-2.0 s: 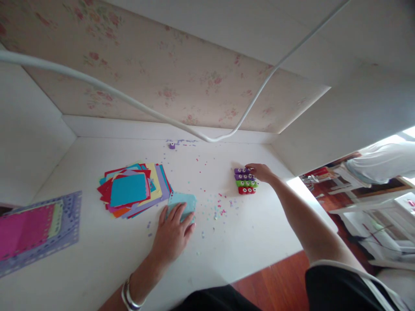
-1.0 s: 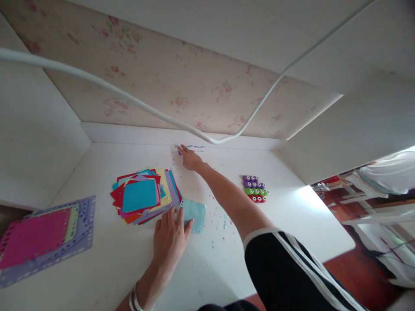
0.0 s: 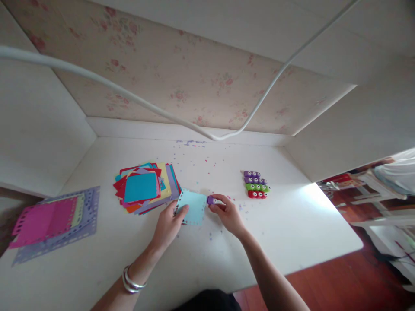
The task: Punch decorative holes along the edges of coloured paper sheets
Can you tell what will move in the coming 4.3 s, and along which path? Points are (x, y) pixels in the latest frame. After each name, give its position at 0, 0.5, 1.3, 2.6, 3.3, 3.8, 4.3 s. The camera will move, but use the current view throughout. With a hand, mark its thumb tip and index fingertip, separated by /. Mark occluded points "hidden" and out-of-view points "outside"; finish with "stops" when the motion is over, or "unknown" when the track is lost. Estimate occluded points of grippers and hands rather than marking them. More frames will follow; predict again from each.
purple craft punch: (211, 200) (208, 200) (206, 200) (206, 200) (200, 202) stops
left hand: (188, 205)/(188, 203) (186, 204)/(185, 203) (187, 204)/(185, 203) (189, 206)/(187, 205) (200, 225)/(201, 214) stops
right hand: (211, 206)/(211, 198) (209, 206)/(207, 198) (208, 206)/(205, 198) (207, 205)/(204, 199) (204, 200)/(202, 200) (204, 200)/(202, 201) (203, 201)/(205, 203)

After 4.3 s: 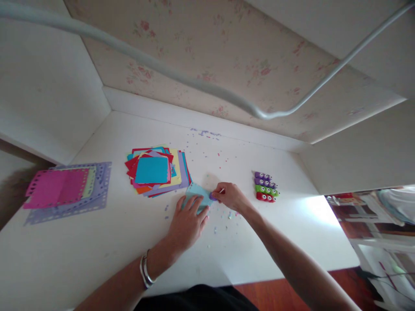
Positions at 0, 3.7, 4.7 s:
light blue paper sheet: (198, 198) (68, 184) (68, 184)
left hand: (207, 217)/(210, 209) (75, 189)/(55, 185) (149, 190)/(156, 183)
right hand: (214, 195)/(214, 197) (197, 213)/(188, 213) (198, 211)/(190, 211)

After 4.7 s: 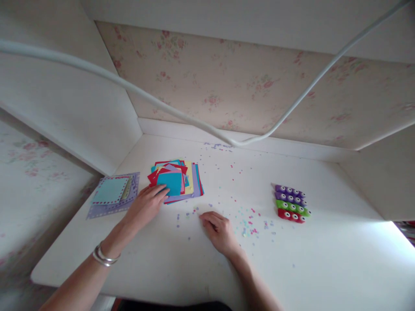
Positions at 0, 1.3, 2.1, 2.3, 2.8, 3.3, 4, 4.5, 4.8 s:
bright blue paper sheet: (170, 183) (215, 218) (214, 220) (214, 221) (216, 215) stops
bunch of purple, green and red craft punches: (291, 204) (291, 204) (291, 204) (291, 204) (291, 204) (295, 203) (285, 196) (246, 171) (231, 161)
left hand: (164, 198)/(170, 192) (202, 217)/(196, 204) (207, 230)/(211, 222) (207, 230)/(211, 223) (217, 231)/(221, 222) (282, 185)/(280, 181) (275, 178)/(274, 176) (237, 156)/(238, 155) (223, 147)/(226, 148)
right hand: (206, 221)/(198, 220) (228, 217)/(229, 208) (283, 218)/(298, 214) (294, 213)/(310, 211) (318, 194)/(311, 191) (314, 194)/(305, 189) (299, 188)/(289, 184) (257, 164)/(251, 162) (241, 152)/(235, 152)

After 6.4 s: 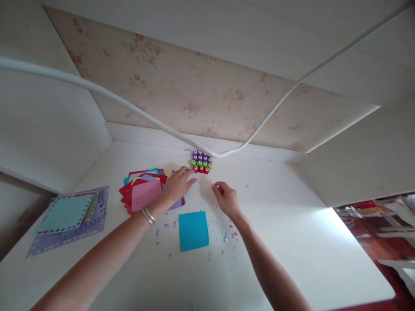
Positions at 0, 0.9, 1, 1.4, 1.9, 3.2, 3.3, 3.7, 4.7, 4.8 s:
red craft punch: (206, 171) (206, 171) (206, 171) (206, 171) (209, 177) (214, 210) (214, 209) (212, 213) stops
left hand: (196, 180)/(196, 173) (193, 234)/(200, 232) (193, 234)/(200, 232) (186, 228)/(192, 224) (191, 225)/(191, 212) (192, 222)/(195, 213) (193, 220)/(195, 214) (199, 215)/(201, 214) stops
right hand: (214, 187)/(213, 187) (235, 216)/(233, 209) (226, 205)/(225, 197) (208, 175)/(206, 166) (211, 177)/(210, 173) (217, 210)/(214, 206) (218, 209)/(215, 206) (218, 211)/(215, 209) (216, 214)/(212, 211) (215, 214)/(211, 211)

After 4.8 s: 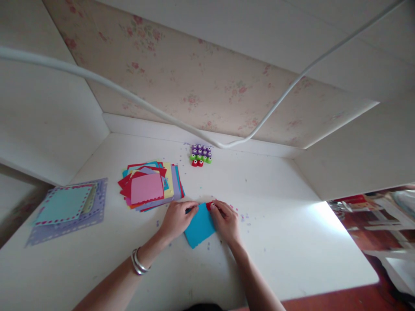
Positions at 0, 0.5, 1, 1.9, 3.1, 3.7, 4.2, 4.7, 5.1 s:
bright blue paper sheet: (200, 225) (200, 226) (206, 230) stops
red craft punch: (209, 206) (207, 207) (207, 207) (204, 211) stops
left hand: (199, 207)/(201, 205) (200, 208)/(202, 206) (199, 222)/(201, 217) (203, 214)/(207, 207) (201, 215)/(204, 209) (201, 215)/(204, 209) (202, 215)/(205, 209) (206, 209)/(208, 210) (206, 209)/(205, 211)
right hand: (214, 206)/(211, 203) (212, 208)/(207, 205) (215, 232)/(211, 222) (214, 234)/(210, 223) stops

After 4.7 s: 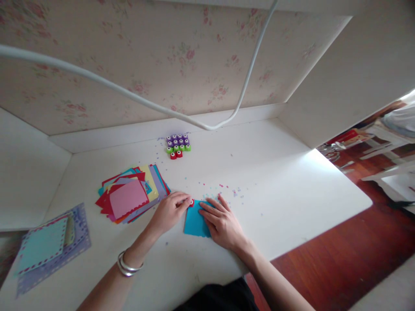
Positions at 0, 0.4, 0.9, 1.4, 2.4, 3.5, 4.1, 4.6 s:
red craft punch: (191, 202) (191, 202) (190, 204) (180, 204) (188, 214) (250, 159) (250, 165) (249, 166)
left hand: (190, 201)/(193, 200) (192, 199)/(193, 202) (193, 200)/(191, 205) (181, 199)/(183, 201) (185, 218)/(186, 207) (200, 233)/(202, 218) (187, 202)/(191, 195) (175, 159)/(175, 154)
right hand: (208, 220)/(198, 213) (208, 221)/(197, 213) (207, 220)/(197, 214) (207, 221)/(196, 215) (193, 217)/(187, 208) (250, 160)/(253, 158) (249, 166)/(253, 162) (213, 201)/(214, 191)

